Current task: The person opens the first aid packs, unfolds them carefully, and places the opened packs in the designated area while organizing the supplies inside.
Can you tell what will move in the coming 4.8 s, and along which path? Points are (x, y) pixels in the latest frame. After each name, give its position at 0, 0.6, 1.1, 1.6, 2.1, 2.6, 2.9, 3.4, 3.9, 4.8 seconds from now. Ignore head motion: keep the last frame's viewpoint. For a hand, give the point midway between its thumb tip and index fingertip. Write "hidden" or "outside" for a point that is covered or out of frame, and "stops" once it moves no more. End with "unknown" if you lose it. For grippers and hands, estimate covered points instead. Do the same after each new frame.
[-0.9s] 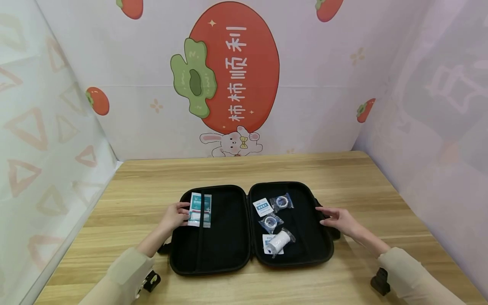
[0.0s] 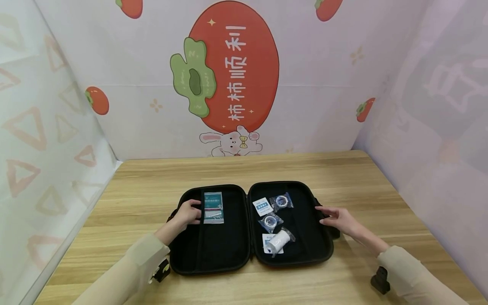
wrapped white bandage roll: (280, 241) (280, 241) (280, 241) (280, 241) (280, 241) (281, 239) (281, 239) (283, 241) (281, 241) (241, 225)
left hand: (199, 211) (200, 213) (214, 206) (247, 215) (271, 229) (284, 241) (285, 244) (284, 246) (283, 244) (239, 223)

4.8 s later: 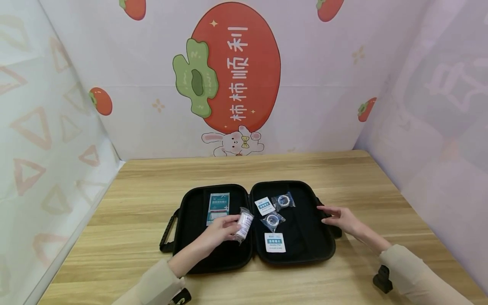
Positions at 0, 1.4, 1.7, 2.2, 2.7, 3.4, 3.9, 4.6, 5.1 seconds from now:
wrapped white bandage roll: (243, 225) (192, 232) (193, 236) (195, 237) (199, 238) (215, 239) (219, 240) stops
left hand: (241, 222) (189, 230) (190, 233) (190, 231) (196, 234) (204, 237) (208, 237) (194, 235) (177, 230)

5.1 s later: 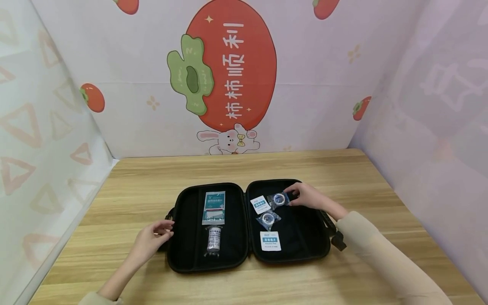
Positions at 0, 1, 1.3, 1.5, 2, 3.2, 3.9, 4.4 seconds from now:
tape roll in clear wrapper: (279, 199) (279, 199) (283, 196) (286, 195) (295, 190) (296, 192) (288, 194) (284, 194)
right hand: (288, 199) (280, 201) (283, 197) (286, 196) (296, 190) (296, 193) (288, 195) (288, 193)

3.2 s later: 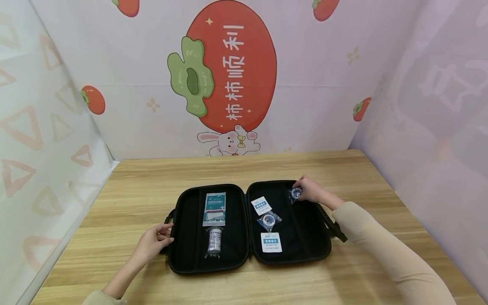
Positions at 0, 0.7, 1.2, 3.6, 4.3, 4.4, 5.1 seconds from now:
tape roll in clear wrapper: (297, 193) (288, 196) (285, 195) (277, 194) stops
right hand: (297, 194) (288, 196) (289, 194) (287, 193) (276, 212) (275, 214) (270, 222)

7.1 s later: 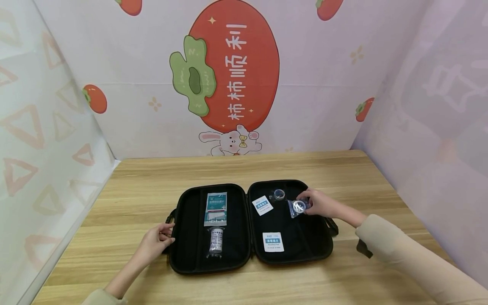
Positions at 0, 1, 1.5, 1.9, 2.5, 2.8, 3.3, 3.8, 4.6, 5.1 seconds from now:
tape roll in clear wrapper: (299, 207) (299, 207) (289, 209) (284, 209) stops
right hand: (302, 207) (302, 208) (296, 207) (294, 206) (290, 208) (290, 207) (292, 206) (294, 202) (280, 222) (276, 235)

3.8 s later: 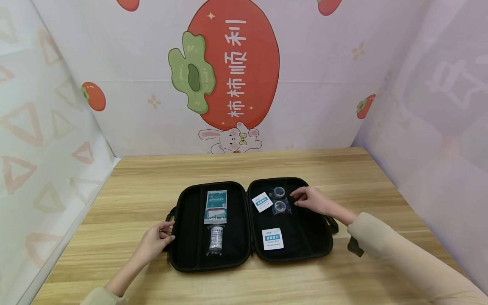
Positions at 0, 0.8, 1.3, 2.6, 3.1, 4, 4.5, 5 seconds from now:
white and blue alcohol pad sachet: (272, 239) (272, 239) (272, 239) (273, 242) (272, 241) (294, 221) (307, 214) (311, 215)
right hand: (294, 200) (280, 220) (276, 233) (274, 242) (277, 235) (298, 212) (311, 206) (314, 206)

